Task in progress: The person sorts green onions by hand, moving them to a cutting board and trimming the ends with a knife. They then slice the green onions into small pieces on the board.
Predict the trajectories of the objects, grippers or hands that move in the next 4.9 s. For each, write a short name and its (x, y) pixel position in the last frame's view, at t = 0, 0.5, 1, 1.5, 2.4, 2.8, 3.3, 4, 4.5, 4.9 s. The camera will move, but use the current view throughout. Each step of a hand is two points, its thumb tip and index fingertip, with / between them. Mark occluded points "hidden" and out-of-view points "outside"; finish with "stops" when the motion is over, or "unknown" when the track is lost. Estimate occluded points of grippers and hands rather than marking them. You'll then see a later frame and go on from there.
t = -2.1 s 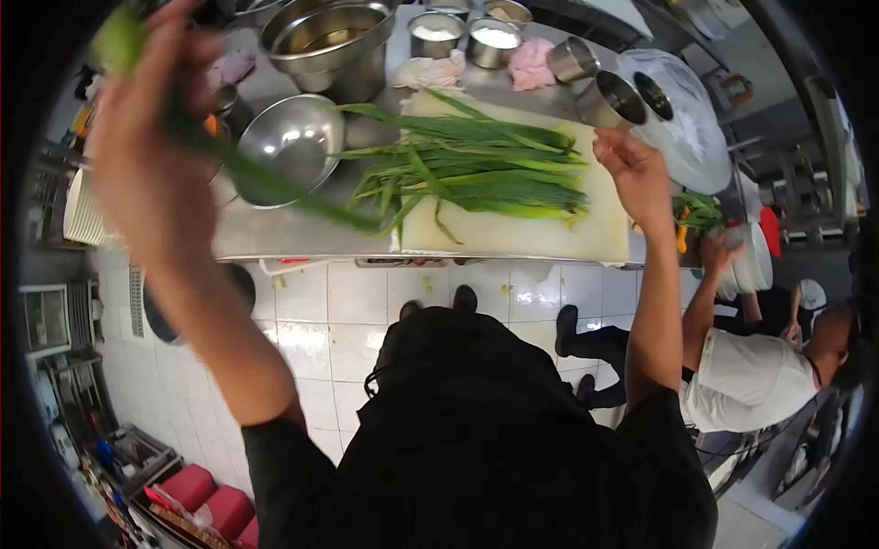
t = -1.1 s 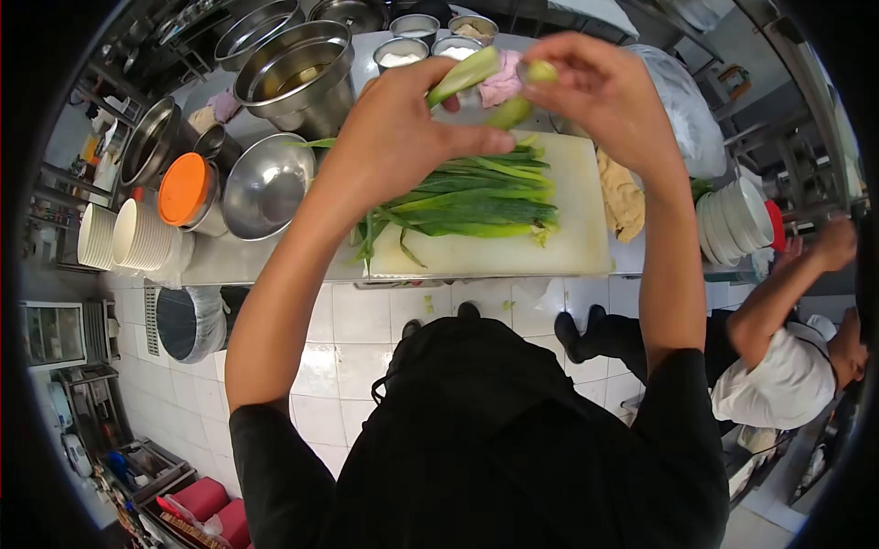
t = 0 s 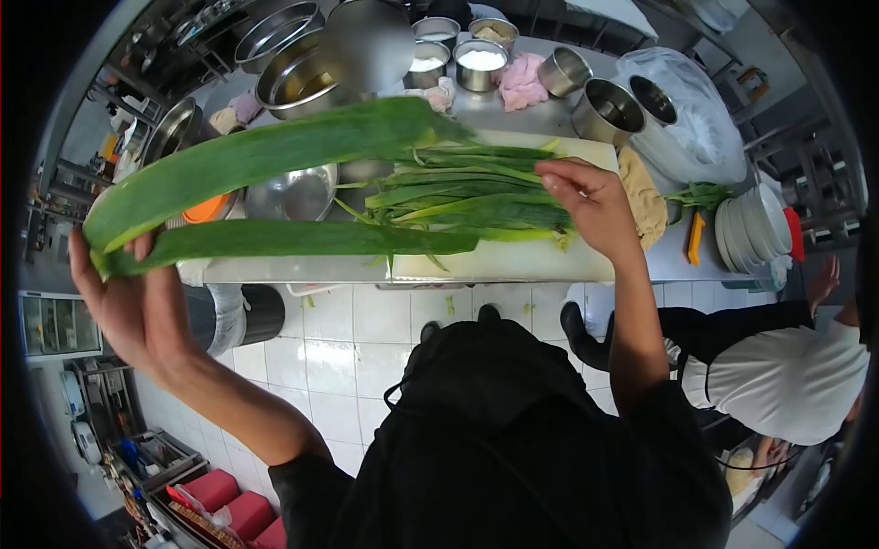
large bunch of green onions: (247, 178) (224, 303) (193, 335) (261, 164) (249, 321) (266, 314) (299, 317) (227, 319) (217, 361) (218, 354)
left hand: (79, 241)/(93, 219) (117, 331)/(124, 318) (155, 322)/(146, 304) (338, 180)/(301, 134) (233, 273)/(221, 275) (286, 281)/(274, 268) (275, 253)/(275, 262) (230, 258)/(225, 248) (194, 341)/(192, 333) (172, 333)/(173, 327)
right hand: (552, 182)/(546, 169) (627, 208)/(626, 198) (581, 182)/(579, 168) (282, 193)/(249, 160) (578, 203)/(573, 192) (583, 209)/(580, 200) (576, 208)/(571, 201) (440, 125)/(441, 120) (407, 154)/(403, 139) (468, 234)/(464, 217)

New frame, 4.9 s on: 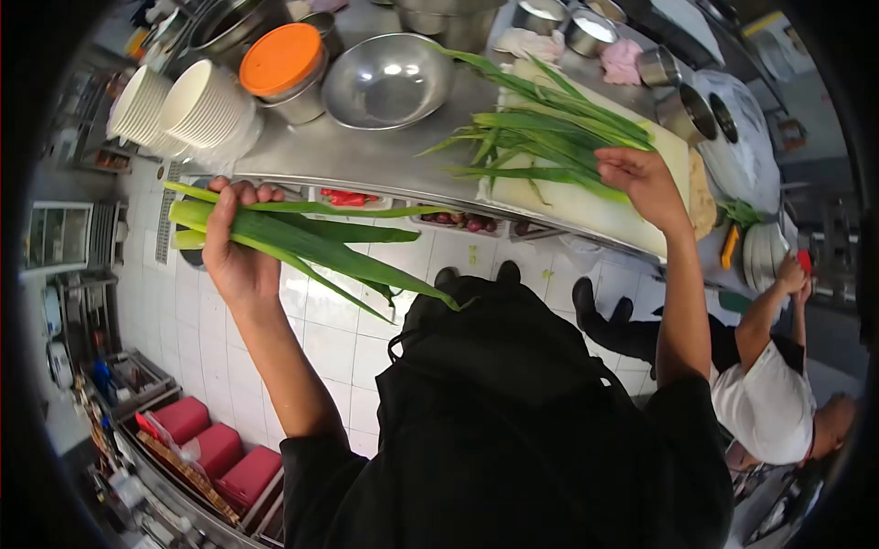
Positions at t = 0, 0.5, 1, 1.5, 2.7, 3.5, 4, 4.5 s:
large bunch of green onions: (288, 237) (298, 234) (241, 389) (250, 387) (374, 268) (517, 198) (500, 186) (299, 342)
left hand: (223, 196)/(226, 188) (216, 190)/(220, 189) (160, 435)/(178, 444) (196, 382)/(193, 370) (389, 215)/(369, 209) (558, 190)/(543, 161) (543, 154)/(525, 126) (278, 335)/(244, 324)
right hand: (605, 172)/(599, 156) (463, 204)/(449, 186) (370, 142)/(363, 162) (243, 269)/(246, 251) (578, 202)/(577, 186) (534, 223)/(536, 208) (605, 205)/(610, 194) (655, 119)/(655, 99)

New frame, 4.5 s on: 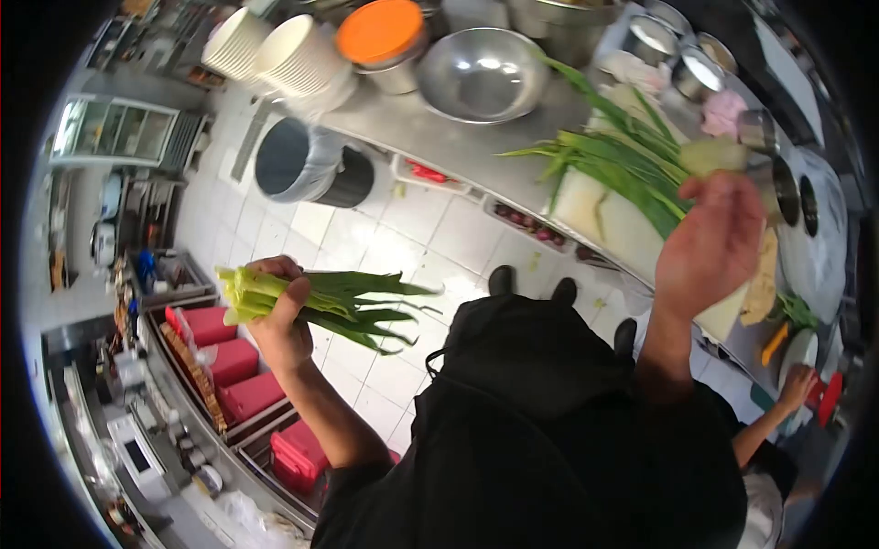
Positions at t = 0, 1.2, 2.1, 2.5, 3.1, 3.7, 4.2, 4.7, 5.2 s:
large bunch of green onions: (319, 299) (347, 241) (258, 348) (309, 272) (414, 239) (531, 276) (584, 267) (612, 255) (611, 269)
left hand: (302, 288)/(276, 269) (337, 210)/(319, 187) (220, 344)/(211, 340) (292, 247)/(278, 232) (416, 219)/(403, 184) (556, 313)/(579, 198) (628, 262)/(643, 221) (650, 283)/(654, 251) (632, 298)/(630, 243)
right hand: (723, 190)/(729, 167) (692, 286)/(697, 281) (269, 198)/(258, 176) (529, 242)/(526, 234) (697, 280)/(707, 271) unknown

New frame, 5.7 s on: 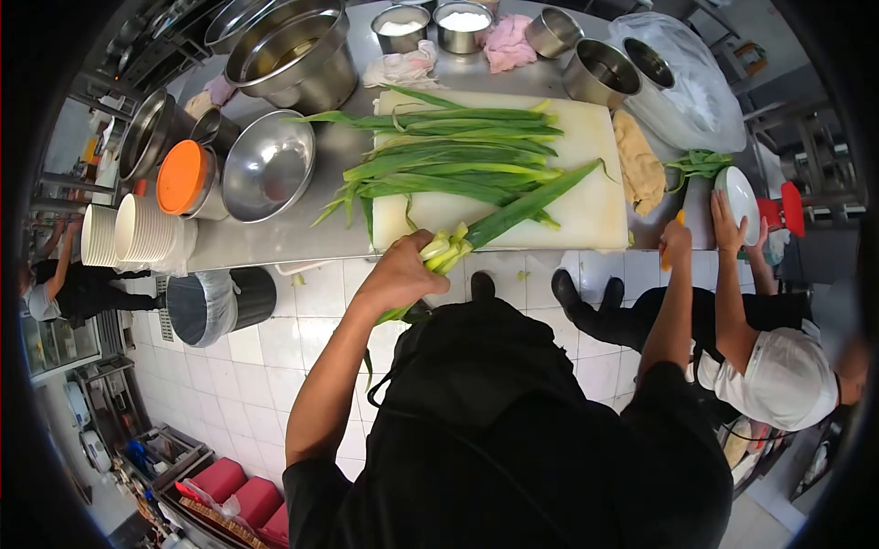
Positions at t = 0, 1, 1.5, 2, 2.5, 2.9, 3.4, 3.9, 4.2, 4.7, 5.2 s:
large bunch of green onions: (419, 270) (393, 262) (357, 295) (341, 300) (283, 311) (337, 269) (308, 281) (423, 257) (446, 268) (384, 300) (321, 275)
orange-handled knife: (679, 220) (613, 221) (566, 154) stops
left hand: (443, 284)/(432, 246) (404, 281)/(400, 246) (376, 322)/(379, 269) (346, 299)/(333, 249) (268, 305)/(245, 258) (350, 290)/(341, 239) (224, 290)/(207, 223) (466, 241)/(414, 135) (520, 256)/(449, 160) (315, 323)/(277, 286) (214, 232)/(186, 164)
right hand: (665, 223)/(664, 235) (612, 288)/(625, 280) (430, 287)/(413, 243) (356, 287)/(349, 267) (535, 236)/(532, 215) (489, 225)/(493, 196) (547, 249)/(557, 201) (661, 224)/(657, 213) (615, 265)/(603, 252) (617, 216)/(608, 229) (657, 226)/(649, 221)

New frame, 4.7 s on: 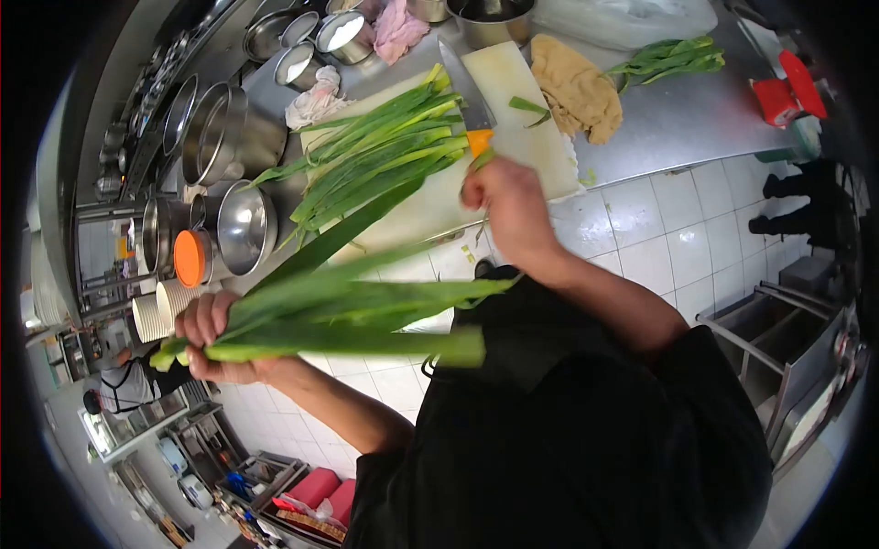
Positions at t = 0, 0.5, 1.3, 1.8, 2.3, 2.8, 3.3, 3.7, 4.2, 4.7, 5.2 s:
large bunch of green onions: (316, 318) (260, 315) (684, 85) (677, 86) (674, 79) stops
green onion leaf tip: (529, 107) (529, 107) (529, 107) (529, 107) (529, 107) (529, 107) (545, 93) (157, 156) hidden hidden hidden
left hand: (192, 360)/(184, 345) (145, 336)/(133, 309) (744, 106)/(736, 91) (731, 102)/(729, 78) (501, 162)/(494, 146) (441, 167)/(450, 140) (403, 235)/(392, 207) (333, 369)/(321, 362) (348, 413)/(342, 409) (333, 296)/(323, 283) (444, 168)/(449, 143)
right hand: (476, 178)/(475, 196) (555, 163)/(544, 162) (711, 232)/(703, 230) (730, 223)/(721, 222) (669, 154)/(672, 152) (502, 174)/(510, 175) (546, 100)/(551, 98) (138, 133)/(131, 133) (214, 389)/(214, 372) (374, 226)/(373, 215) (505, 169)/(505, 125)

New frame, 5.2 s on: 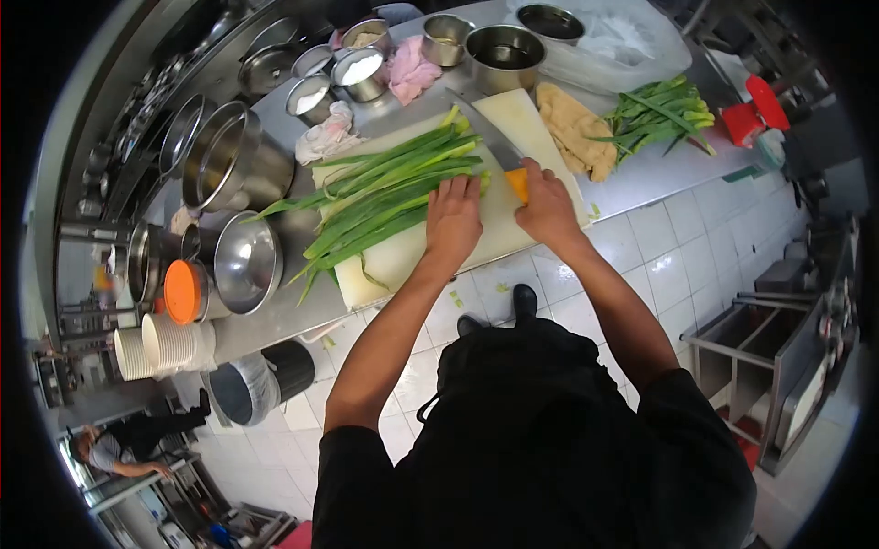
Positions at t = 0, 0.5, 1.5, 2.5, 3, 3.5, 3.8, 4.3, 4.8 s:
orange-handled knife: (505, 158) (511, 154) (523, 168) (523, 168) (523, 168) (523, 168) (510, 153) (512, 149) (685, 192)
small bunch of green onions: (391, 220) (375, 209) (373, 190) (465, 231) (677, 132) (670, 103) stops
broad-leaved green onion: hidden hidden hidden hidden (418, 220) (418, 220) (414, 228) (285, 68) (452, 124)
left hand: (470, 205)/(476, 181) (446, 173)/(435, 148) (191, 148)/(203, 142) (325, 198)/(339, 183) (595, 105)/(581, 98) (480, 223)/(477, 204) (480, 222)/(477, 208) (240, 30)/(229, 25) (388, 154)/(387, 119)
right hand: (527, 205)/(527, 165) (542, 202)/(537, 158) (497, 199)/(470, 177) (689, 140)/(672, 128) (696, 107)/(686, 113) (666, 115)/(662, 109) (521, 197)/(520, 181) (545, 194)/(545, 162) (687, 249)/(690, 228)

